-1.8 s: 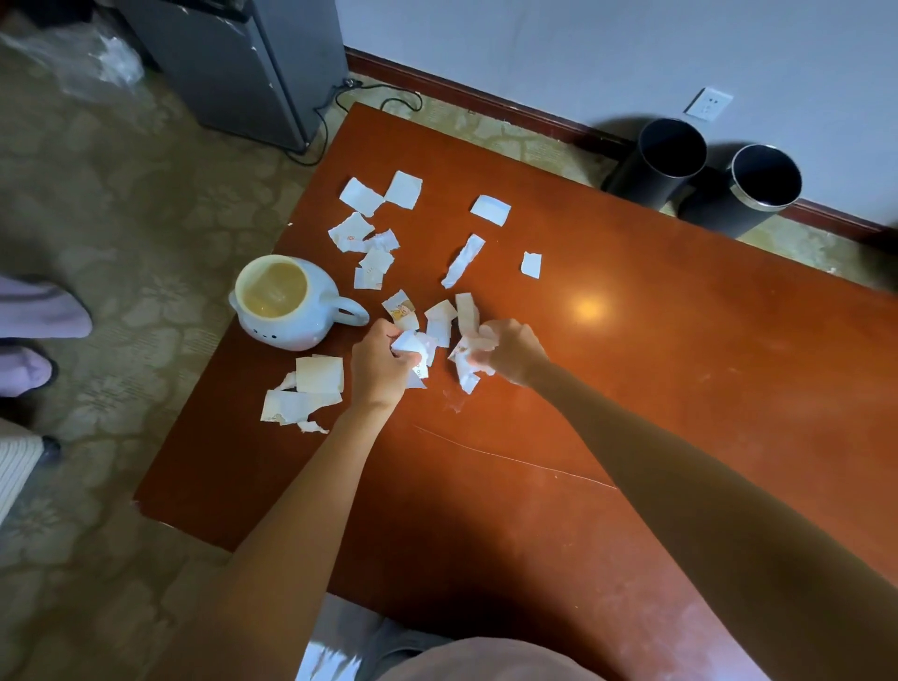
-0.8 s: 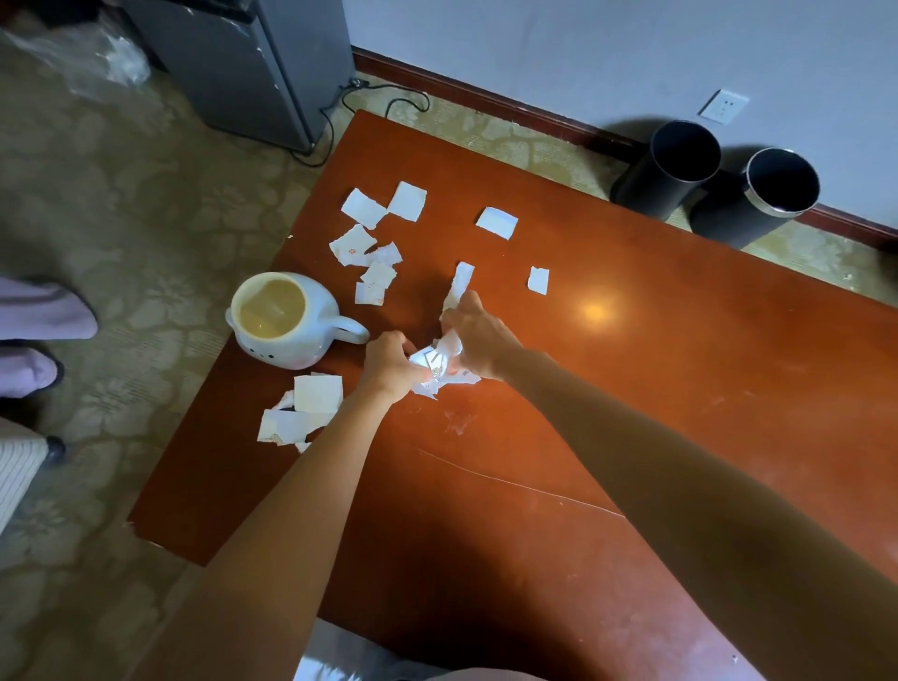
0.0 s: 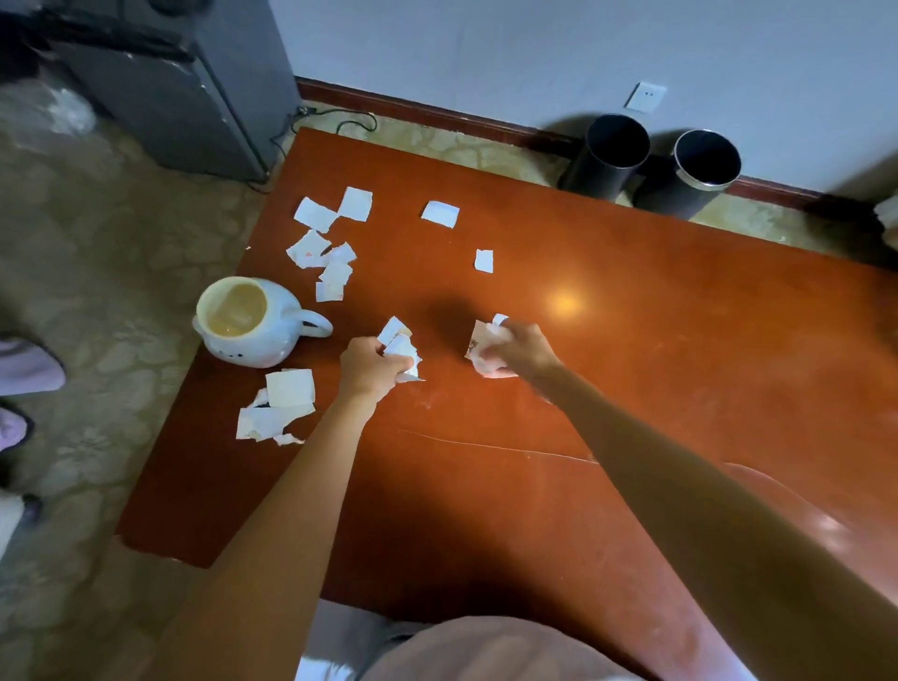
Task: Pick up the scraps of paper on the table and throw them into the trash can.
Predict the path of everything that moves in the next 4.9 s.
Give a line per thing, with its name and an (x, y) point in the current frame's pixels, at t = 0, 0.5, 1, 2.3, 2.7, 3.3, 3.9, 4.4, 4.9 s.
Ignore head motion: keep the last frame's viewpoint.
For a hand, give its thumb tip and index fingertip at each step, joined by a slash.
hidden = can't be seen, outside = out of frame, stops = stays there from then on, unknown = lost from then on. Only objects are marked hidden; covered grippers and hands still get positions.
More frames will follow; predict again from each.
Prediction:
bunch of white paper scraps: (400, 347) (504, 368) (877, 511) outside (875, 672) hidden hidden hidden hidden
bunch of white paper scraps: (488, 347) (600, 388) outside outside outside hidden hidden hidden hidden
long white paper strip: (500, 320) (510, 343) stops
left hand: (409, 357)/(395, 356) (519, 381)/(495, 359) (897, 532)/(872, 498) outside (876, 668)/(864, 659) outside outside (740, 483)/(714, 458) (336, 441)/(329, 419)
right hand: (488, 365)/(489, 349) (589, 410)/(589, 387) outside outside outside outside outside (817, 495)/(782, 475) (416, 452)/(397, 432)

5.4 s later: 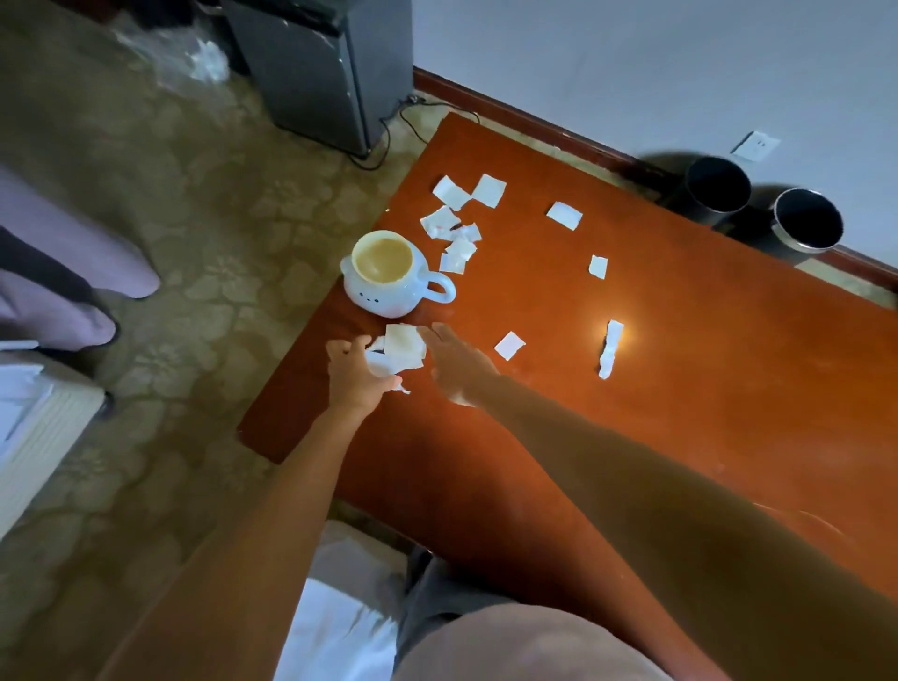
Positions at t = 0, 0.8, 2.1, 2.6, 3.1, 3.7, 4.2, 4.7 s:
long white paper strip: (610, 350) (610, 350) (573, 331) (640, 408) outside outside hidden hidden
white paper scraps: (509, 345) (509, 345) (518, 353) (559, 335) (879, 525) outside outside outside
pile of white paper scraps: (396, 351) (419, 375) (578, 350) (638, 372) outside outside outside outside
left hand: (399, 378)/(367, 340) (401, 376)/(389, 358) (515, 342)/(508, 333) (567, 339)/(550, 312) (870, 535)/(887, 520) outside outside outside
right hand: (442, 373)/(418, 321) (438, 370)/(441, 363) (610, 360)/(597, 350) (639, 385)/(650, 391) outside outside outside outside

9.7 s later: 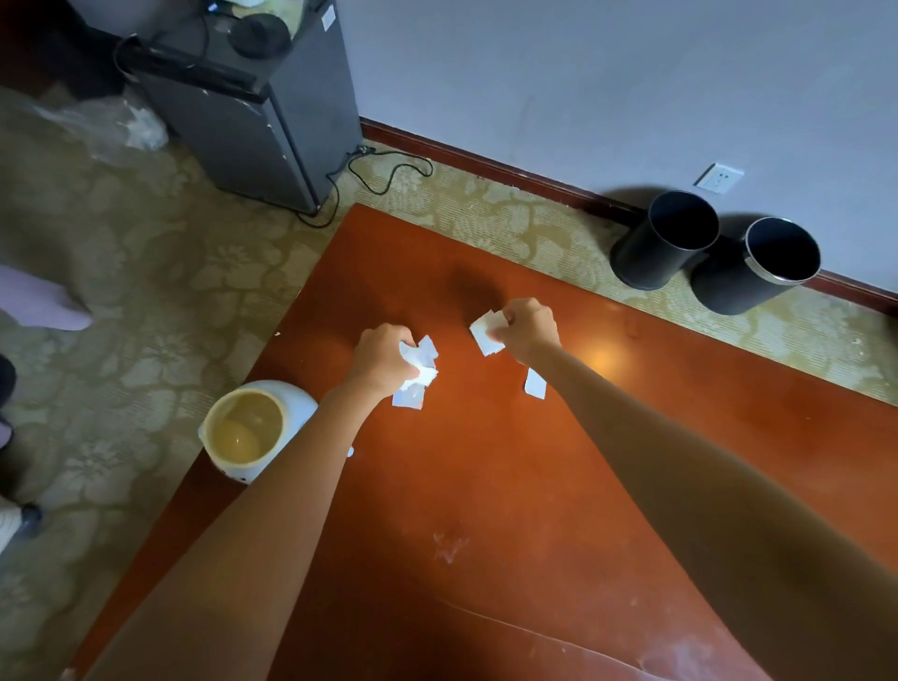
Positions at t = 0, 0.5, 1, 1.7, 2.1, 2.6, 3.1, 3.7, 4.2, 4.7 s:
cluster of white paper scraps: (417, 371) (418, 393) (436, 375) (431, 381) (423, 378) (560, 457) outside outside outside outside
square white paper scraps: (488, 331) (537, 396) (530, 399) (463, 384) (467, 394) (644, 507) outside outside outside outside
left hand: (415, 365)/(407, 353) (413, 408)/(408, 378) (433, 399)/(413, 361) (411, 377)/(409, 358) (411, 379)/(408, 375) (560, 460)/(559, 444) outside outside outside outside
right hand: (501, 332)/(505, 334) (538, 398)/(543, 359) (544, 397)/(539, 384) (462, 361)/(455, 359) (485, 376)/(476, 387) (641, 506)/(665, 509) outside outside outside outside

